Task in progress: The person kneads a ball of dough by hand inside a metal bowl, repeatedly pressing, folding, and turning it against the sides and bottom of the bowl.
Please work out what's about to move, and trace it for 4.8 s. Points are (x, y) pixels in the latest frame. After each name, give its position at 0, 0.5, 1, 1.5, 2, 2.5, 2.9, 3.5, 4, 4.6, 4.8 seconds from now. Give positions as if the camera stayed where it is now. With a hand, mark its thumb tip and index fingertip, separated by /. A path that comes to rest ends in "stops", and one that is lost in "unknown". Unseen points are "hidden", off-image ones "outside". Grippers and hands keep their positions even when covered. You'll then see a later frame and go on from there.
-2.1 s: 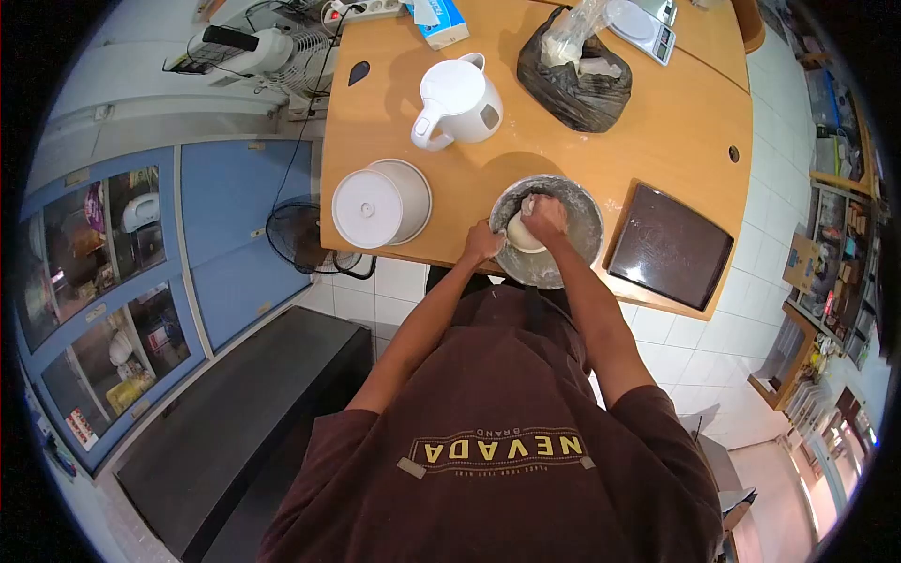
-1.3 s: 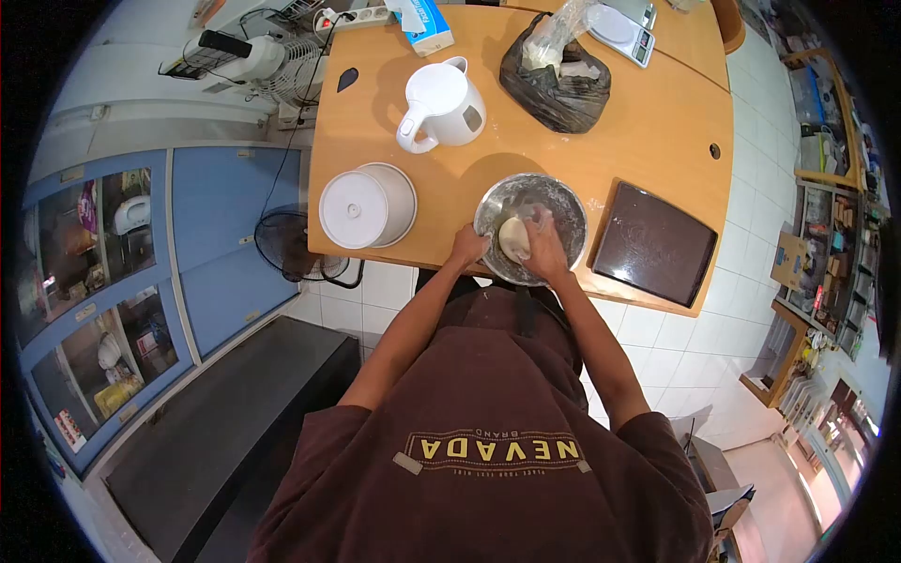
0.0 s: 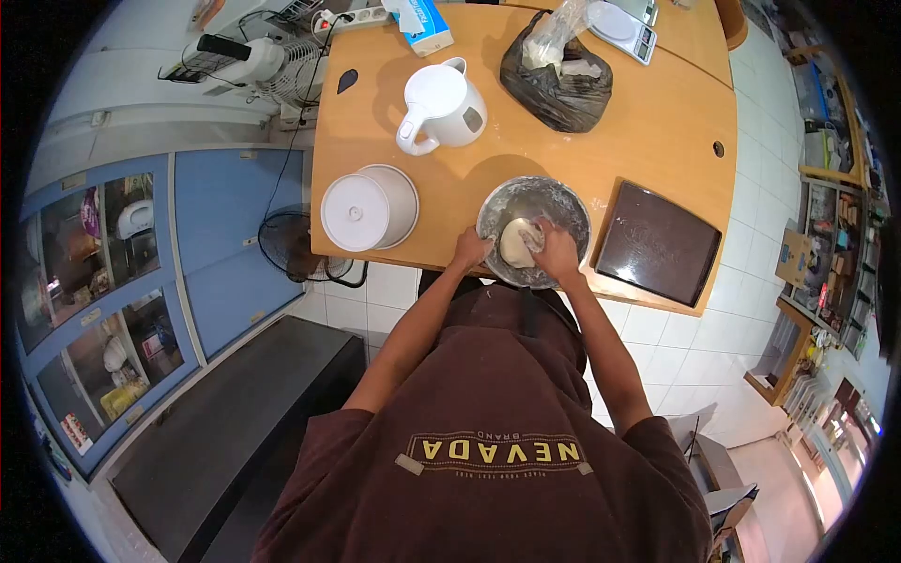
ball of dough: (521, 242) (510, 233) (508, 231) (519, 236) (509, 228) (504, 216) (509, 217) (518, 223) (510, 214) (510, 217) (514, 221)
right hand: (526, 240)/(536, 226) (503, 241)/(505, 223) (510, 209)/(517, 201) (531, 218)/(540, 219) (511, 229)/(520, 209) (508, 189)/(515, 192) (520, 191)/(529, 197) (519, 228)/(534, 207) (512, 214)/(516, 195) (528, 197)/(535, 204) (529, 211)/(538, 215)

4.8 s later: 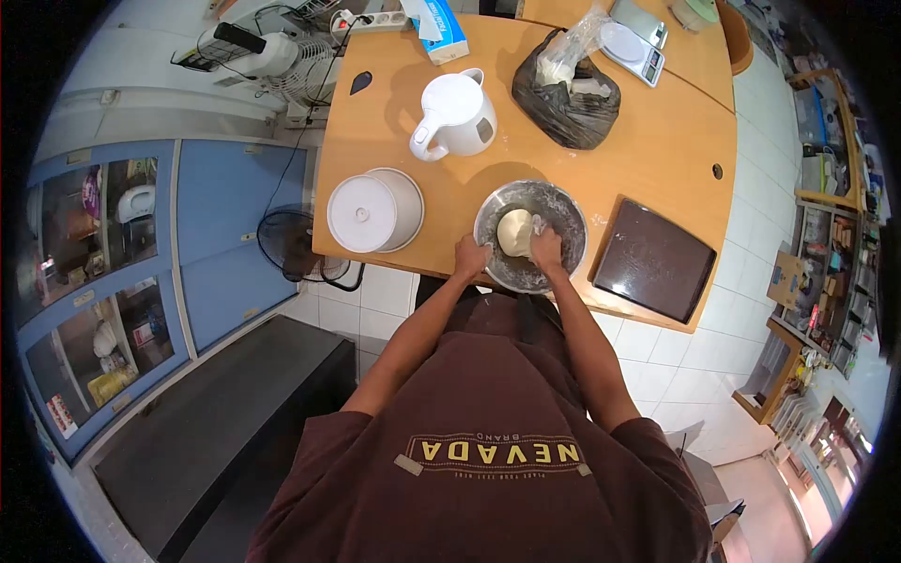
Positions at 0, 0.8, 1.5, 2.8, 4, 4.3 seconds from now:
right hand: (532, 223)/(540, 227) (511, 239)/(518, 213) (515, 206)/(523, 206) (517, 227)/(526, 213) (524, 208)/(533, 213) (531, 235)/(538, 222)

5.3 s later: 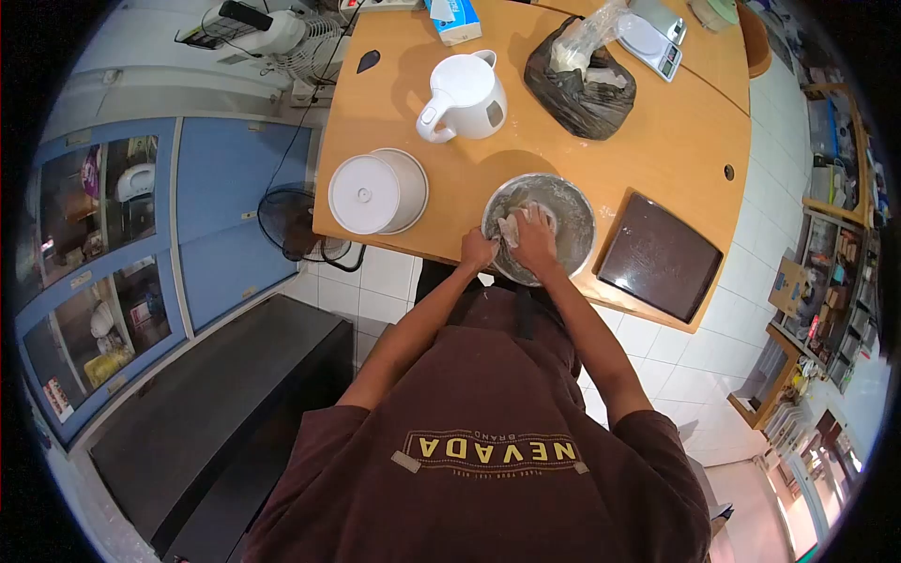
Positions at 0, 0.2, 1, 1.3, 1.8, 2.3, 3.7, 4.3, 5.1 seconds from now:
ball of dough: (515, 228) (515, 223) (520, 230) (531, 246) (537, 229) (520, 252) (532, 240) (523, 221) (523, 216)
left hand: (500, 238)/(490, 233) (498, 240)/(488, 234) (497, 237)/(490, 224) (499, 239)/(489, 233) (499, 243)/(489, 232) (499, 249)/(492, 236) (494, 245)/(489, 237) (496, 236)/(492, 226) (495, 208)/(492, 184)
right hand: (509, 226)/(517, 212) (507, 218)/(516, 207) (520, 202)/(529, 196) (530, 225)/(540, 214) (529, 237)/(542, 211) (515, 245)/(530, 222) (540, 237)/(553, 222) (523, 210)/(541, 203) (524, 217)/(533, 193)

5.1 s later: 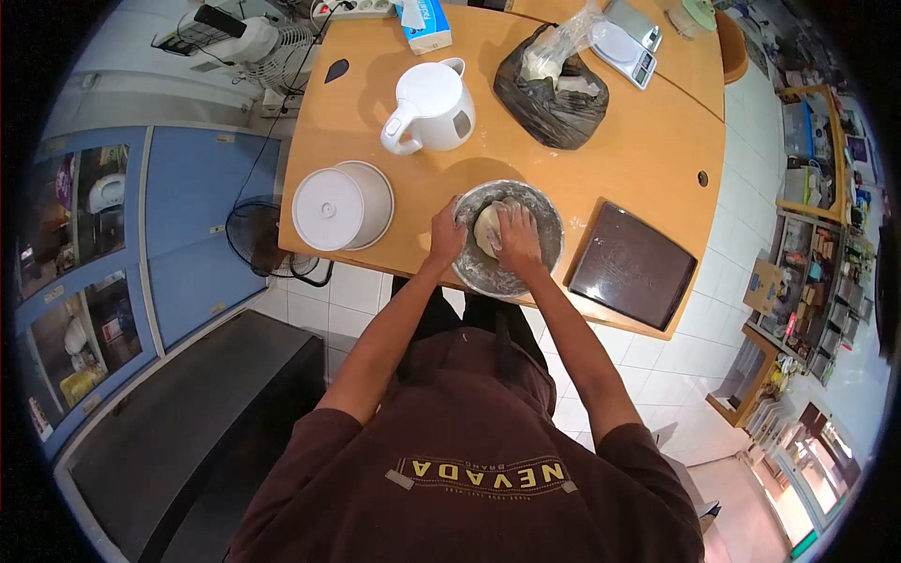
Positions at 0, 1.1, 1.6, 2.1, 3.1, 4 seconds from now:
right hand: (492, 230)/(501, 205) (504, 222)/(519, 217) (496, 237)/(504, 229) (504, 216)/(515, 214) (497, 240)/(517, 218) (489, 222)/(506, 211)

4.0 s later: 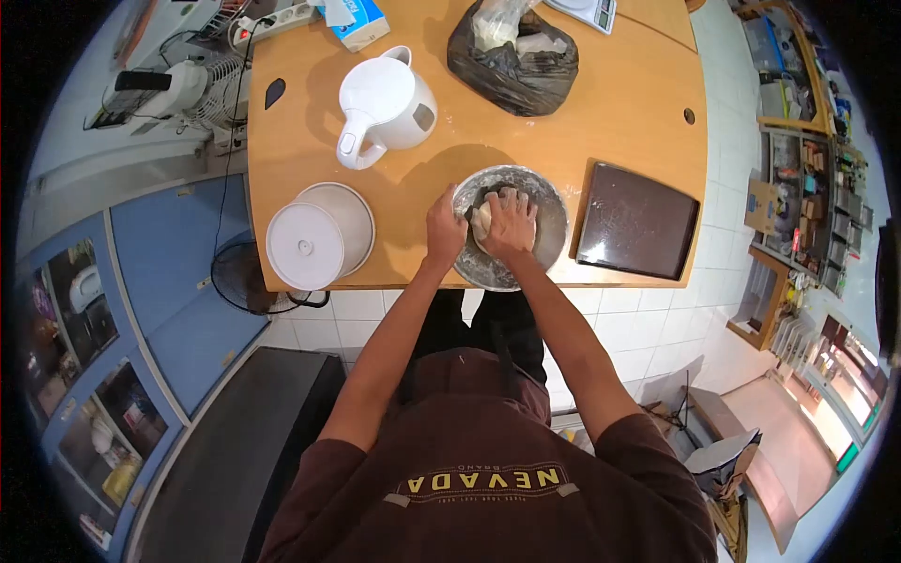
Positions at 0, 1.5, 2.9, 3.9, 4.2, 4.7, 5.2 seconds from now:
ball of dough: (490, 222) (508, 240) (500, 221) (501, 217) (500, 224) (501, 242) (496, 237)
left hand: (458, 215)/(450, 186) (472, 226)/(466, 197) (459, 215)/(450, 187) (460, 212)/(453, 183) stops
right hand: (479, 215)/(494, 198) (487, 218)/(491, 213) (510, 214)/(523, 195) (483, 208)/(489, 185) (503, 225)/(515, 190) (514, 244)/(512, 213) (506, 273)/(503, 250)

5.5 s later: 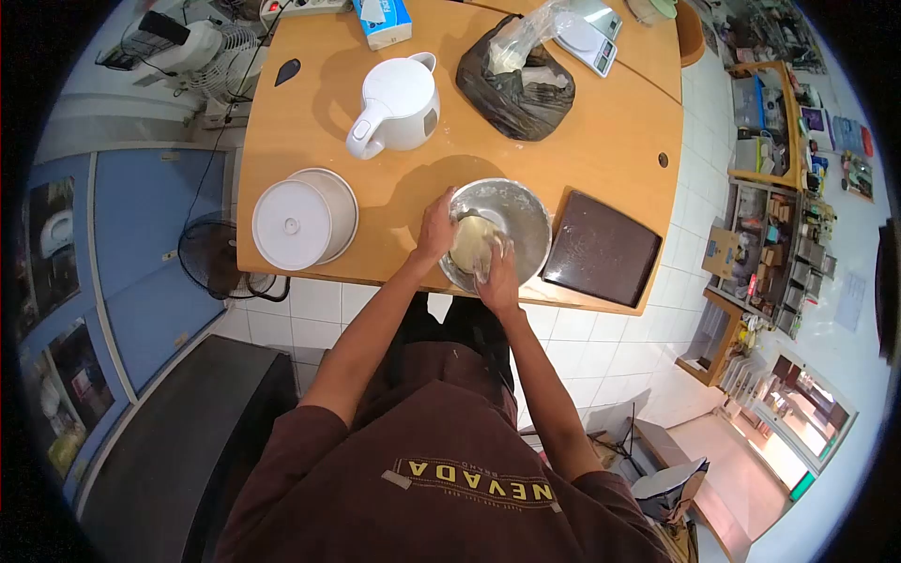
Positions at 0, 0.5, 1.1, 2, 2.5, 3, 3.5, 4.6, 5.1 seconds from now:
ball of dough: (473, 243) (478, 235) (480, 234) (491, 236) (492, 247) (487, 250) (491, 236) (488, 233) (491, 223)
left hand: (451, 215)/(451, 187) (452, 218)/(452, 188) (449, 218)/(447, 188) (453, 215)/(456, 185) (461, 214)/(465, 184) (460, 214)/(466, 187) (462, 215)/(467, 186) (464, 220)/(470, 193) (467, 216)/(475, 190)
right hand: (477, 260)/(489, 236) (463, 221)/(481, 208) (495, 211)/(507, 215) (491, 235)/(518, 227) (503, 259)/(521, 263) (481, 250)/(485, 228) (481, 212)/(495, 211) (478, 222)/(497, 206) (489, 208)/(508, 211)

